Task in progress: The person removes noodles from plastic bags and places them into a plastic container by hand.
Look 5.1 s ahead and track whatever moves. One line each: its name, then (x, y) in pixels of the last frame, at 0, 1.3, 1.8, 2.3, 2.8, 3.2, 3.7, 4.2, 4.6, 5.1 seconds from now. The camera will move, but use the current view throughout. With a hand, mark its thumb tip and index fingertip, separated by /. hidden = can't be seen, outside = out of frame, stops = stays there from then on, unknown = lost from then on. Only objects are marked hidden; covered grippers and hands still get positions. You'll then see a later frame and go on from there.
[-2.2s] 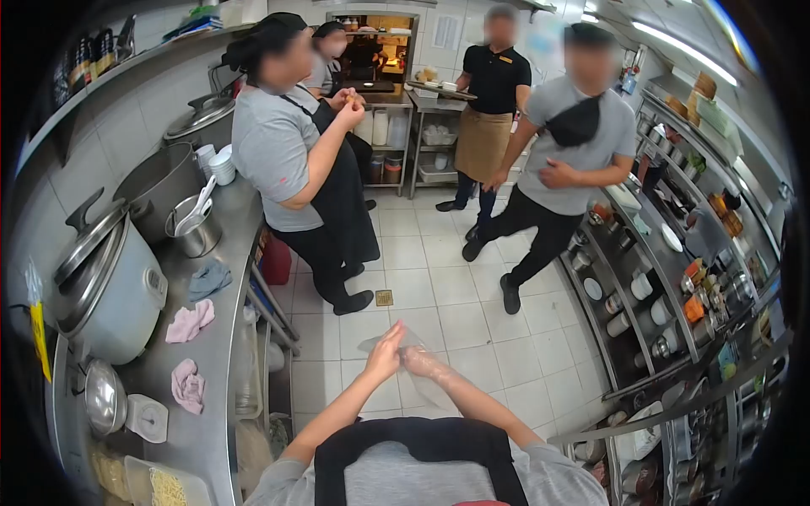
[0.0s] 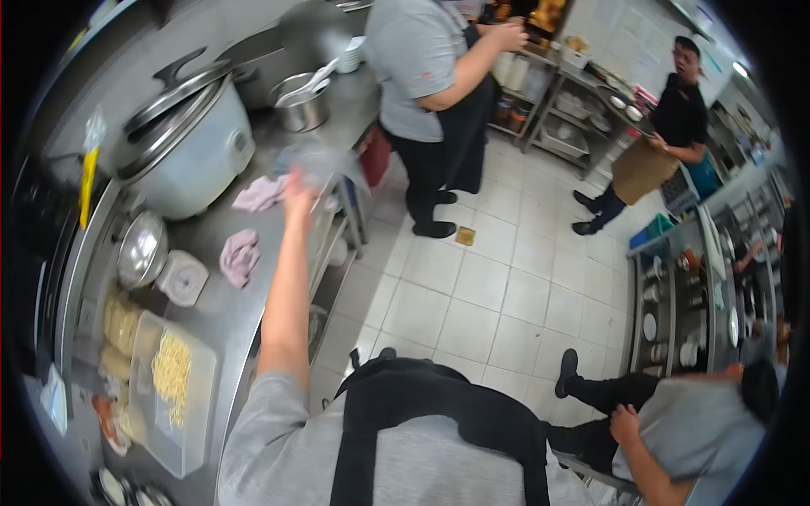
small clear plastic bag: (323, 171) (270, 133) (374, 145) (395, 242) (410, 310) (399, 314) (386, 319) (332, 360) (372, 339) (442, 307)
left hand: (319, 196)/(311, 172) (266, 135)/(262, 137) (371, 199)/(371, 174) (331, 343)/(333, 336) (386, 319)/(393, 301) (324, 356)/(325, 340) (372, 316)/(377, 300) (324, 366)/(323, 362) (358, 336)/(365, 321) (429, 317)/(452, 301)
right hand: (629, 401)/(624, 403) (523, 415)/(527, 416) (506, 431)/(510, 431) (496, 445)/(498, 445) (505, 401)/(505, 399) (491, 441)/(497, 442) (515, 355)/(514, 353) (500, 419)/(500, 418) (492, 342)/(492, 342) (453, 320)/(450, 315)

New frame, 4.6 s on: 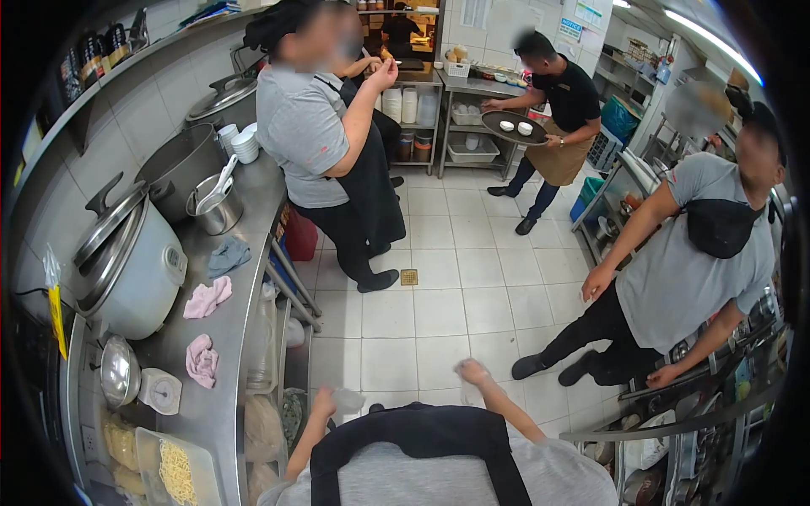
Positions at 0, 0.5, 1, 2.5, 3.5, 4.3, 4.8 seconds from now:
small clear plastic bag: (344, 401) (387, 353) (398, 364) (339, 410) (344, 393) (250, 286) (286, 320)
left hand: (330, 402)/(333, 387) (379, 365)/(395, 344) (382, 371)/(399, 360) (330, 412)/(332, 401) (327, 385)/(327, 375) (241, 311)/(244, 304) (287, 337)/(287, 333)
right hand: (456, 365)/(458, 366) (402, 360)/(398, 357) (411, 367)/(409, 359) (469, 387)/(474, 388) (448, 363)/(444, 357) (363, 340)/(339, 323) (379, 350)/(363, 342)

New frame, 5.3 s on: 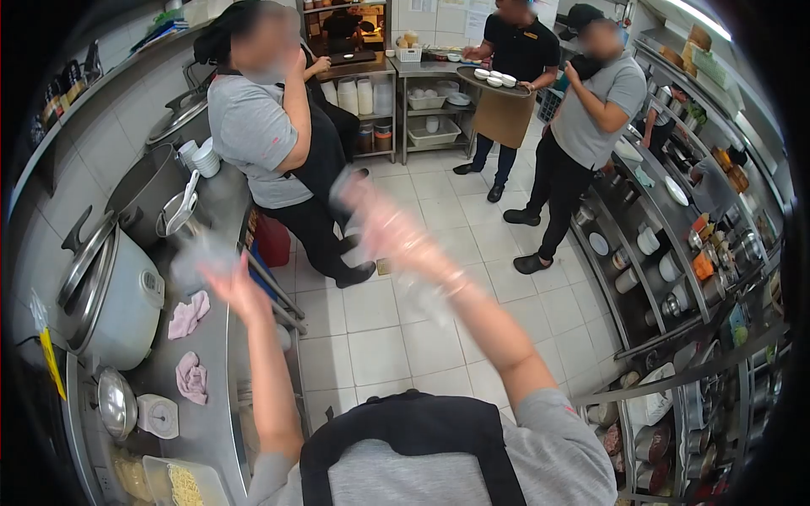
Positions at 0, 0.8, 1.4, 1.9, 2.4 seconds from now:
small clear plastic bag: (202, 259) (445, 272) (397, 305) (293, 385) (286, 376)
left hand: (242, 256)/(203, 251) (414, 287)/(437, 257) (383, 322)/(376, 283) (307, 389)/(296, 376) (298, 380)/(287, 378)
right hand: (368, 231)/(358, 191) (536, 203)/(538, 190) (505, 239)/(500, 230) (333, 374)/(311, 357) (372, 324)/(366, 321)

